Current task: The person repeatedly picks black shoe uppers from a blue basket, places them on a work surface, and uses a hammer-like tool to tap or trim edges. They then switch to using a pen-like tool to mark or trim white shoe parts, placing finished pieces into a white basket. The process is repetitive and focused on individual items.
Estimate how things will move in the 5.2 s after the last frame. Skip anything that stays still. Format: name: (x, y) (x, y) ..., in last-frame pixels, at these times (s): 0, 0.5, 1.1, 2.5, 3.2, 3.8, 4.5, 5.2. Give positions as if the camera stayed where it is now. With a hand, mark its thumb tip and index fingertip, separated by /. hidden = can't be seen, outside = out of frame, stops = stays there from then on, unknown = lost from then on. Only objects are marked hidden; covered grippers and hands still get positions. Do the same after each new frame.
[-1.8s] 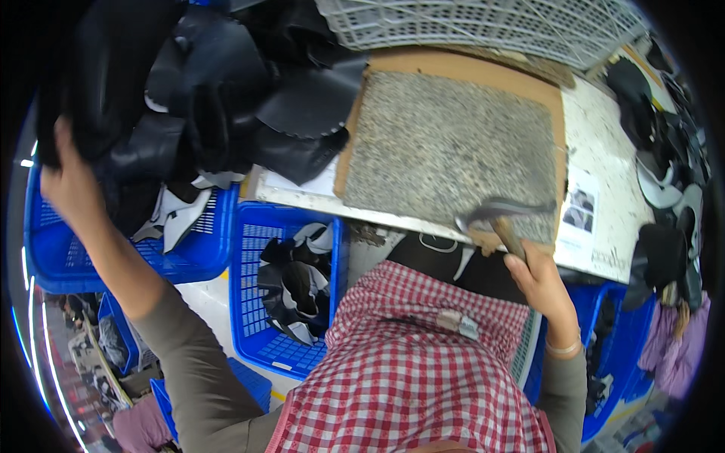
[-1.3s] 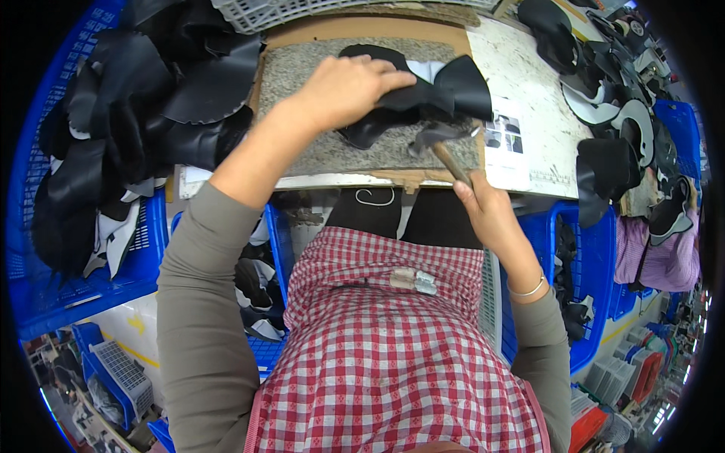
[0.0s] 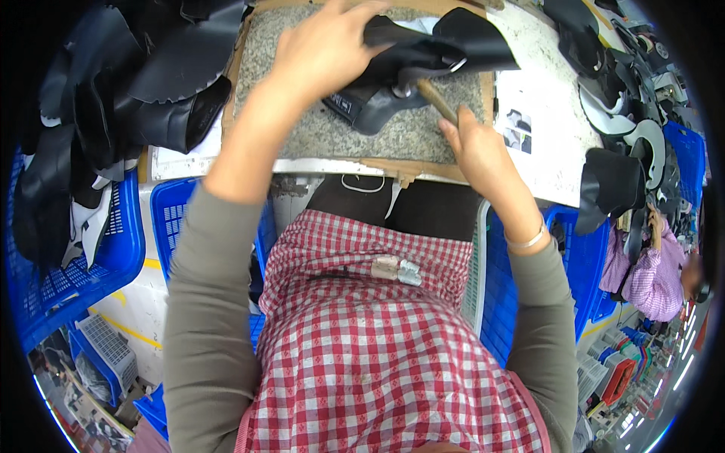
metal hammer with wooden handle: (431, 93) (501, 91) (431, 129) (394, 150) (410, 191) (449, 164) (421, 107) (433, 124)
black leather shoe upper: (413, 62) (292, 42) (369, 71) (326, 105) (245, 286) stops
black leather shoe upper: (100, 91) (100, 91) (100, 91) (100, 91) (77, 105) (434, 77) (432, 84) (420, 80)
left hand: (370, 42)/(368, 9) outside (362, 31)/(401, 5) (281, 163)/(275, 87) (62, 109)/(59, 122) (367, 92)/(421, 84) (443, 57)/(417, 55) (345, 63)/(317, 34)
right hand: (440, 124)/(458, 127) (499, 170)/(503, 162) (441, 163)/(457, 163) (414, 182)/(427, 166) (425, 222)/(439, 220) (448, 196)/(458, 196) (436, 143)/(455, 142) (443, 162)/(456, 170)

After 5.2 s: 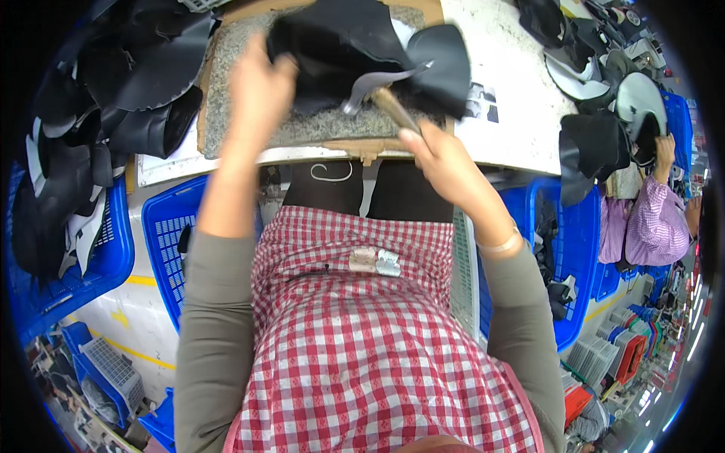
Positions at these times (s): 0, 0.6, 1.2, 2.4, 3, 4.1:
metal hammer with wooden handle: (387, 102) (393, 105) (411, 77) (394, 162) (344, 160) (463, 137)
black leather shoe upper: (368, 62) (333, 79) (351, 75) (165, 291) (218, 286) (218, 286)
black leather shoe upper: hidden hidden hidden hidden (71, 168) (283, 25)
left hand: (296, 56)/(270, 36) (330, 89)/(340, 35) (333, 89)/(344, 36) (177, 286)/(147, 254) (66, 200)/(53, 176) (251, 89)/(268, 39)
right hand: (401, 136)/(418, 145) (398, 129)/(417, 132) (432, 117)/(449, 119) (401, 189)/(412, 187) (354, 194)/(366, 196) (461, 169)/(465, 175)

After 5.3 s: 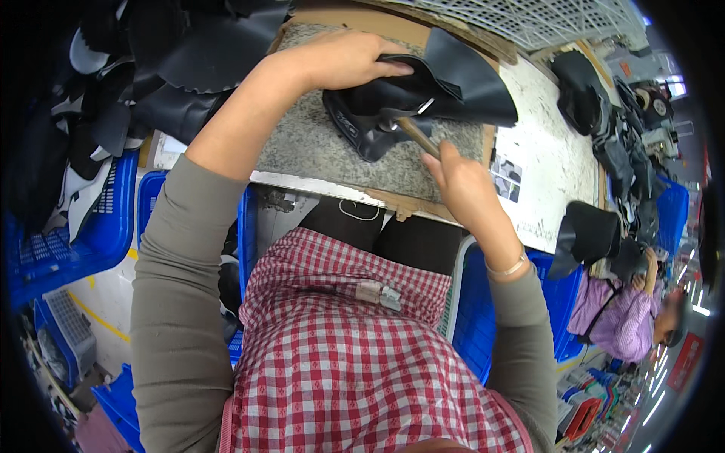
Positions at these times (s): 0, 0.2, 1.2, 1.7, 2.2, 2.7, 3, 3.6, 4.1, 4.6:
metal hammer with wooden handle: (411, 130) (443, 121) (423, 161) (442, 170) (437, 160) (451, 133) (464, 137) (455, 125) (426, 198) (420, 212)
black leather shoe upper: (417, 96) (407, 102) (451, 126) (423, 154) (427, 145) (382, 148) (384, 142) (374, 139) (210, 329) (210, 329)
left hand: (403, 72)/(403, 53) (406, 75)/(411, 56) (338, 36)/(331, 4) (394, 113)/(443, 83) (354, 151)/(393, 96) (370, 135)/(375, 81) (371, 137)/(375, 83) (369, 133)/(371, 81) (149, 262)/(140, 213) (163, 39)/(155, 53)
right hand: (424, 154)/(442, 150) (435, 155)/(450, 157) (429, 203)/(436, 210) (443, 197)/(455, 197) (436, 180)/(453, 181) (454, 172)/(466, 178) (453, 178)/(468, 187) (437, 172)/(453, 178) (431, 233)/(441, 230) (422, 241)/(437, 243)

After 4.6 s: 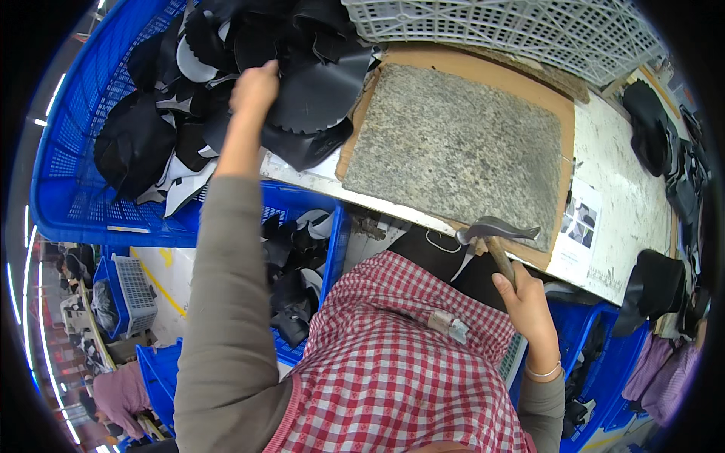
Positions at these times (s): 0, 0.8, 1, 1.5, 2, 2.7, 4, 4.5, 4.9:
metal hammer with wooden handle: (496, 248) (498, 268) (487, 256) (519, 211) (516, 150) (516, 164) (519, 184) (510, 184) (505, 182)
black leather shoe upper with scalloped edge: (317, 91) (244, 80) (329, 32) (472, 131) (452, 146) (450, 142) (507, 170) (498, 171) (258, 235)
black leather shoe upper with scalloped edge: (306, 145) (282, 147) (308, 154) (370, 241) stops
left hand: (270, 64)/(263, 75) (239, 23)/(220, 28) (297, 3)/outside (436, 130)/(461, 95) (444, 136)/(447, 96) (473, 98)/(501, 87) (488, 144)/(508, 132) (456, 138)/(490, 125) (234, 271)/(242, 247)
right hand: (495, 275)/(509, 280) (497, 296)/(512, 296) (488, 284)/(501, 284) (516, 243)/(529, 249) (513, 179)/(528, 191) (519, 219)/(535, 227) (504, 222)/(520, 225) (514, 216)/(529, 222) (506, 224)/(508, 234)

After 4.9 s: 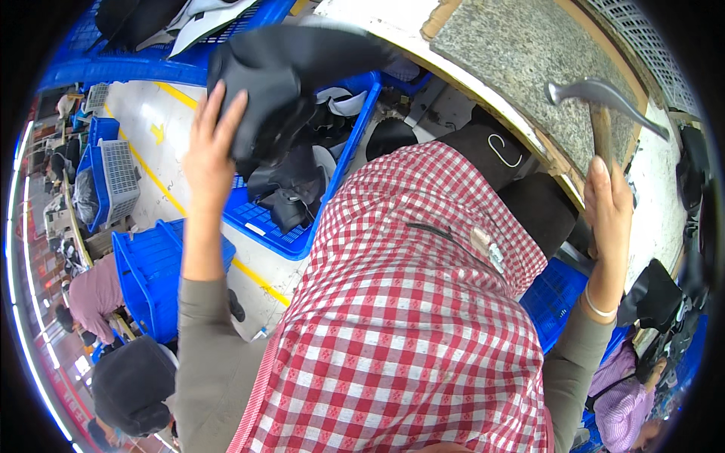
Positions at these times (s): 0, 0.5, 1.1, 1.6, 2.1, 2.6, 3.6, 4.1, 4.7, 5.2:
metal hammer with wooden handle: (600, 120) (598, 84) (575, 96) (551, 66) (572, 68) (606, 172) (625, 152) (602, 148) (624, 154) (615, 153)
black leather shoe upper with scalloped edge: (278, 91) (283, 159) (283, 159) (283, 159) (283, 159) (283, 159) hidden hidden hidden hidden
black leather shoe upper with scalloped edge: (391, 138) (391, 138) hidden hidden (286, 109) (623, 109) (630, 138) (631, 140) (629, 134) (637, 131)
left hand: (237, 127)/(258, 92) (396, 143)/(397, 141) (397, 179)/(391, 177) (366, 143)/(358, 141) (173, 82)/(177, 52) (534, 40)/(584, 55) (651, 127)/(644, 123) (652, 123)/(646, 123) (651, 112)/(643, 109) (597, 78)/(591, 39)
right hand: (592, 160)/(584, 172) (597, 105)/(612, 113) (579, 114)/(590, 105) (562, 99)/(577, 96) (568, 95)/(577, 101) (598, 202)/(599, 201) (618, 187)/(623, 196) (602, 179)/(614, 183) (621, 179)/(629, 188) (608, 184)/(606, 195)

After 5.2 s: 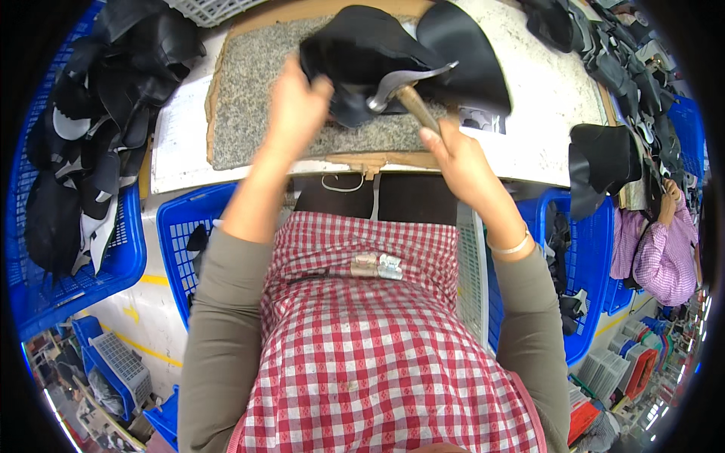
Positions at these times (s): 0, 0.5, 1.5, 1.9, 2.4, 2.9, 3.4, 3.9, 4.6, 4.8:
metal hammer with wooden handle: (412, 100) (408, 104) (409, 86) (414, 94) (402, 99) (394, 99) (383, 125) (372, 86) (362, 84) (358, 83)
black leather shoe upper with scalloped edge: (399, 66) (331, 90) (344, 87) (342, 91) (333, 103) (346, 92) (179, 275) (218, 266) hidden hidden
left hand: (330, 67)/(306, 38) (362, 46)/(396, 3) (320, 88)/(329, 51) (328, 91)/(323, 56) (325, 88)/(327, 62) (336, 90)/(329, 59) (183, 277)/(156, 259) (134, 66)/(132, 38) unknown
right hand: (424, 134)/(440, 140) (423, 134)/(440, 136) (417, 128)/(432, 124) (428, 124)/(448, 122) (417, 120)/(438, 117) (408, 134)/(424, 125) (398, 157)/(412, 152) (402, 109)/(404, 100) (386, 107)/(390, 98) (379, 104)/(385, 98)

